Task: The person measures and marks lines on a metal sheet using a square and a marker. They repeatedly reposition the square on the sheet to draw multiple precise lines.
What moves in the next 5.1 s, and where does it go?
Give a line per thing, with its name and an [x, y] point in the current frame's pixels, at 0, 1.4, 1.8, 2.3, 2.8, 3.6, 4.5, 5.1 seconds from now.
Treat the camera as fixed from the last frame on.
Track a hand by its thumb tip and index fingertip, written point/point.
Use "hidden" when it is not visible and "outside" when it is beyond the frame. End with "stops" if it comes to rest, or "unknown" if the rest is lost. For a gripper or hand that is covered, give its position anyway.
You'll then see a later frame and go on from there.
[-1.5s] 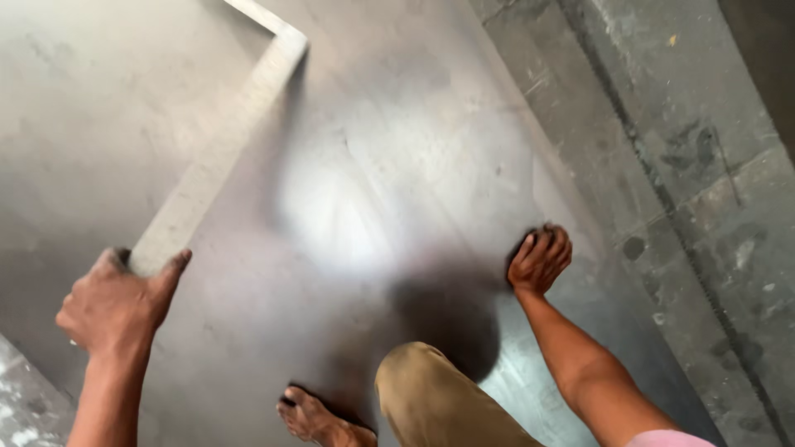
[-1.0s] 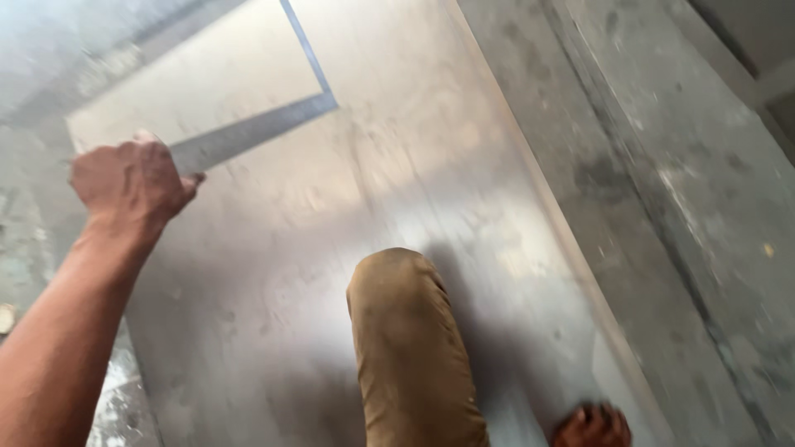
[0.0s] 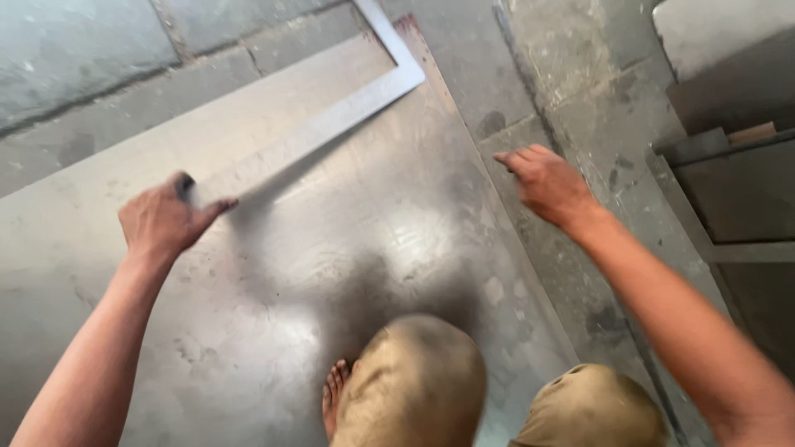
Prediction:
L-shaped steel square: [273, 155] [296, 129] [311, 137] [312, 137] [314, 135] [311, 136] [304, 135] [156, 198]
small black marker: hidden hidden [340, 136] [337, 132] [340, 134] [337, 130] [335, 133] [312, 180]
left hand: [239, 204]/[190, 185] [239, 178]/[202, 162] [249, 176]/[209, 156] [249, 180]/[213, 166] [248, 178]/[213, 165] [247, 180]/[211, 165] [245, 175]/[211, 163] [129, 232]/[79, 211]
right hand: [518, 165]/[498, 151] [397, 87]/[394, 84] [348, 142]/[340, 134] [342, 137]/[336, 128] [346, 131]/[344, 131] [336, 135]/[331, 127] [334, 132]/[334, 130] [316, 183]/[320, 178]

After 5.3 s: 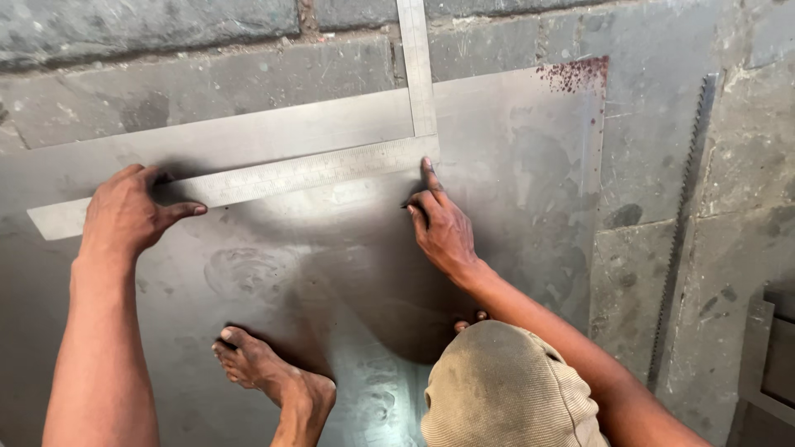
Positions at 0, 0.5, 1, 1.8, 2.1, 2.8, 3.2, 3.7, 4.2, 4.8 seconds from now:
L-shaped steel square: [248, 184] [255, 182] [287, 176] [261, 176] [264, 174] [259, 176] [262, 177] [261, 176] [264, 171] [275, 173]
small black marker: [409, 202] [414, 203] [394, 215] [278, 195] [275, 194] [283, 195] [279, 196] [301, 239] [245, 204] [241, 205]
left hand: [213, 209]/[173, 174] [219, 208]/[184, 171] [221, 204]/[182, 160] [220, 207]/[183, 177] [221, 205]/[184, 176] [220, 206]/[182, 177] [223, 207]/[186, 177] [219, 204]/[176, 168] [221, 207]/[182, 176] [220, 207]/[180, 174]
right hand: [412, 208]/[416, 205] [419, 208]/[423, 205] [400, 226]/[393, 215] [281, 203]/[276, 193] [275, 202]/[272, 192] [283, 203]/[284, 191] [276, 202]/[286, 197] [303, 246]/[294, 248] [240, 211]/[238, 199] [236, 210]/[243, 201]

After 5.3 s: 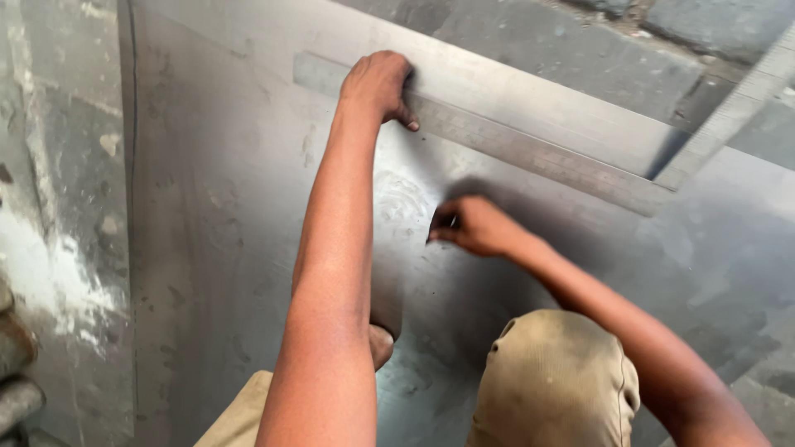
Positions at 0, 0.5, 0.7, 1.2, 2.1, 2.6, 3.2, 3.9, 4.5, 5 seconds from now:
L-shaped steel square: [472, 130] [486, 136] [482, 133] [485, 138] [476, 140] [474, 138] [274, 68] stops
small black marker: [435, 228] [565, 35] [538, 106] [488, 235] [430, 165] [596, 217] hidden hidden hidden hidden
left hand: [419, 133]/[405, 84] [421, 134]/[412, 90] [420, 139]/[413, 95] [423, 142]/[415, 95] [421, 143]/[414, 99] [419, 140]/[412, 96] [229, 74]/[209, 26] [235, 74]/[222, 28] [225, 73]/[212, 17] [224, 73]/[208, 12]
right hand: [427, 238]/[431, 233] [571, 41]/[565, 43] [566, 142]/[578, 142] [481, 228]/[487, 226] [429, 171]/[433, 162] [599, 200]/[609, 201] [390, 165]/[397, 165] [392, 168]/[396, 169] [371, 188]/[377, 186] [371, 191]/[376, 188]

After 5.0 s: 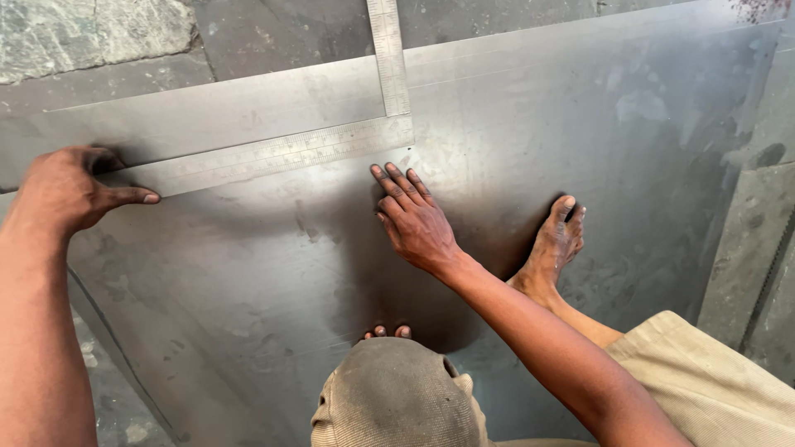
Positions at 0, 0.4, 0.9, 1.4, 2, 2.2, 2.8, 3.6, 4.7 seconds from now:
L-shaped steel square: [217, 168] [217, 168] [229, 159] [226, 148] [219, 156] [221, 155] [204, 161] [214, 157] [187, 158]
small black marker: hidden hidden hidden hidden hidden hidden [189, 208] [161, 199] [427, 95]
left hand: [175, 199]/[116, 152] [173, 201]/[125, 159] [180, 193]/[135, 166] [132, 136]/[126, 129] [76, 211]/[23, 166] [78, 212]/[24, 175] [65, 219]/[6, 175] [68, 216]/[5, 171] [61, 223]/outside
right hand: [382, 215]/[383, 209] [382, 197]/[387, 189] [381, 182]/[387, 173] [377, 172]/[387, 145] [390, 170]/[402, 127] [365, 180]/[372, 160] [176, 210]/[173, 200] [145, 202]/[146, 190] [382, 115]/[404, 91]

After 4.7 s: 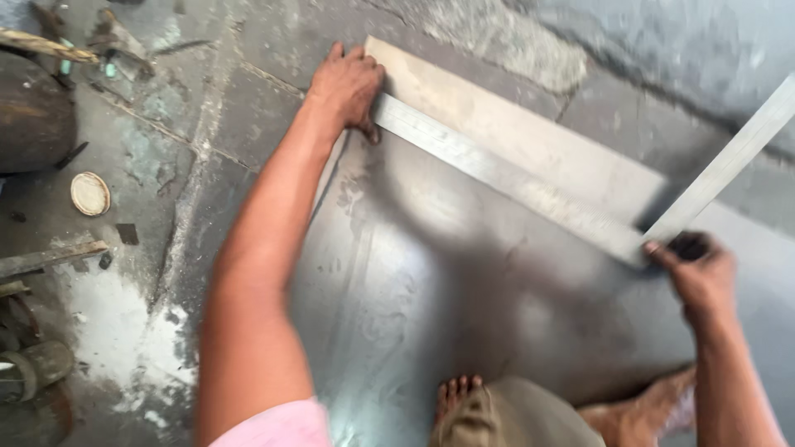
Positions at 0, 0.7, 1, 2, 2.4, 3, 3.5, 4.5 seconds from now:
L-shaped steel square: [478, 163] [317, 103] [320, 102] [337, 111] [334, 109] [331, 105] [328, 101] [318, 96]
small black marker: [687, 248] [472, 131] [473, 135] [580, 218] hidden hidden hidden hidden
left hand: [374, 143]/[378, 71] [357, 109]/[319, 48] [340, 113]/[305, 68] [346, 124]/[316, 79] unknown
right hand: [633, 235]/[662, 231] [440, 136]/[462, 119] [438, 139]/[461, 122] [559, 207]/[578, 187] [599, 372]/[658, 341] [595, 361]/[667, 343] [600, 365]/[672, 355] [594, 357]/[664, 344]

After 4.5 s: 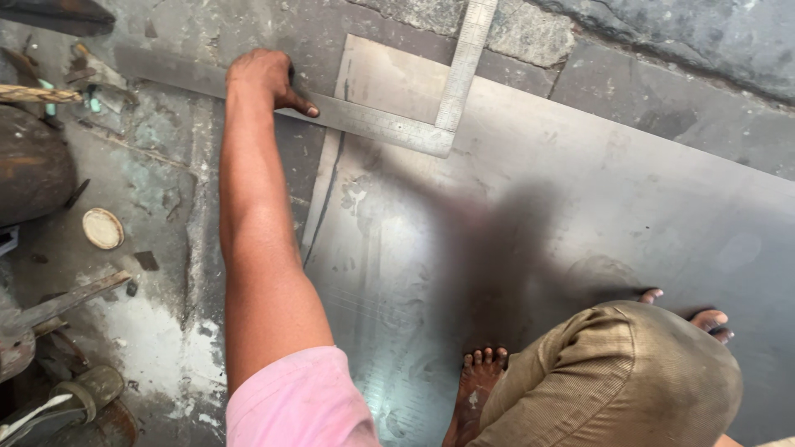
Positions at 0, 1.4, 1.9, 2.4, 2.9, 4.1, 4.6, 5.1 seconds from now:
L-shaped steel square: [304, 104] hidden hidden [398, 145] [505, 171] [499, 150] [502, 155] [505, 152]
small black marker: hidden hidden hidden hidden hidden [731, 318] [730, 316] outside
right hand: [605, 309]/[672, 289] [590, 318]/[667, 290] [608, 308]/[667, 284] outside outside [703, 325]/[753, 274] [704, 326]/[753, 273] outside

